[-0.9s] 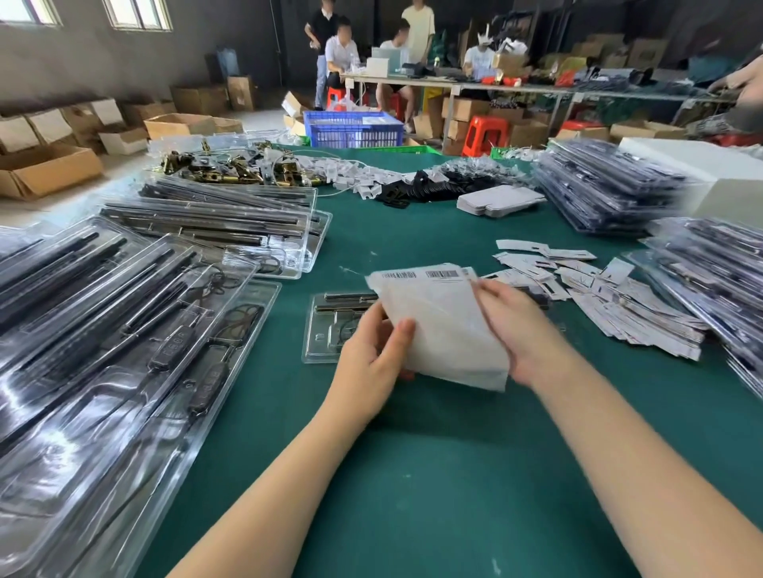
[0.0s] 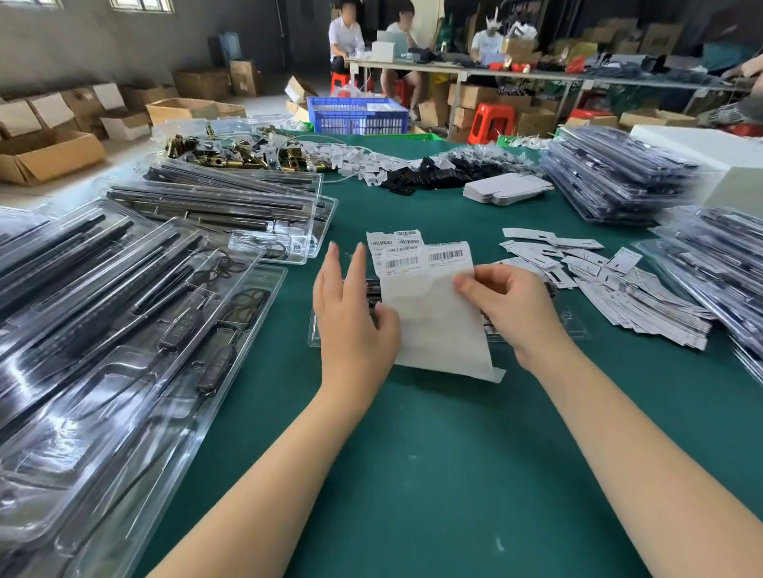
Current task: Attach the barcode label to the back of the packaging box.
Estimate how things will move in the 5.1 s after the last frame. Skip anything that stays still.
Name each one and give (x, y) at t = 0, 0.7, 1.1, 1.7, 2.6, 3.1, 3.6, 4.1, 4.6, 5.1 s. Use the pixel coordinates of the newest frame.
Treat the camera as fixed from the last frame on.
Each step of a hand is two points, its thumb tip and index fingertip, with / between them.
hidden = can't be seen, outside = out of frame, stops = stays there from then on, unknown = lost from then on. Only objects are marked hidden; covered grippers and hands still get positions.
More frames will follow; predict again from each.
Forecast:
white strip of barcode label backing paper: (432, 304) (445, 326) (434, 307) (645, 319) (654, 347) stops
small white barcode label: (402, 261) (396, 251) (392, 246) (348, 245) (372, 273) (387, 290) (393, 284) (406, 280) (404, 286) (392, 293)
left hand: (384, 301)/(374, 250) (443, 274)/(451, 276) (378, 238)/(386, 247) (328, 239)/(335, 245) (379, 290)/(377, 292) (387, 295)/(379, 285) (372, 299)/(366, 290) (402, 326)/(399, 304) (369, 300)/(372, 296) (371, 294)/(371, 300)
right hand: (452, 277)/(455, 277) (435, 293)/(435, 288) (443, 286)/(449, 289) (687, 280)/(712, 236) (393, 273)/(394, 293) (399, 275)/(401, 289) (413, 289)/(409, 289) (420, 291)/(421, 289) (423, 289)/(418, 293) (410, 290)/(409, 297)

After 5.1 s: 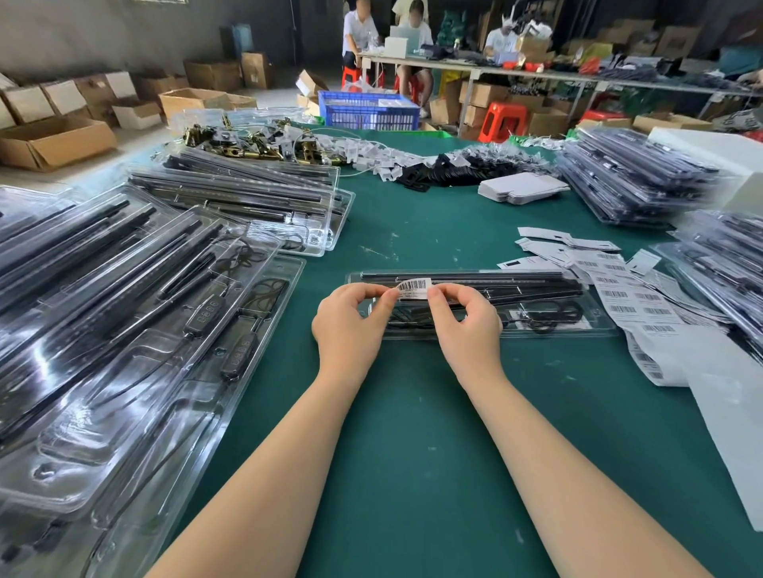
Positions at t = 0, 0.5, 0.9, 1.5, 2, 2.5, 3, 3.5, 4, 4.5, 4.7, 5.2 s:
small white barcode label: (414, 287) (410, 289) (413, 291) (438, 275) (411, 295) (410, 308) (406, 313) (406, 319) (410, 316) (383, 293) (377, 292) hidden
clear plastic package of black rods and cable: (477, 304) (477, 304) (477, 304) (476, 303) (476, 305) (476, 305) (476, 305) (476, 305) (470, 305) (459, 295) (461, 298) (506, 206)
left hand: (392, 287)/(392, 293) (392, 287)/(393, 295) (396, 289)/(395, 297) (408, 315)/(388, 298) (391, 289)/(390, 303) (387, 302)/(388, 314) (388, 307)/(387, 318) (387, 314)/(401, 304) (415, 329)/(406, 307) (366, 313)/(369, 291) (365, 312)/(365, 291) (358, 292)/(359, 263)
right hand: (432, 285)/(431, 291) (432, 284)/(437, 279) (431, 283)/(435, 292) (459, 276)/(453, 286) (433, 284)/(430, 302) (429, 296)/(432, 312) (425, 303)/(430, 315) (438, 322)/(415, 302) (535, 303)/(545, 282) (557, 294)/(571, 309) (576, 292)/(581, 305) (552, 211)/(568, 182)

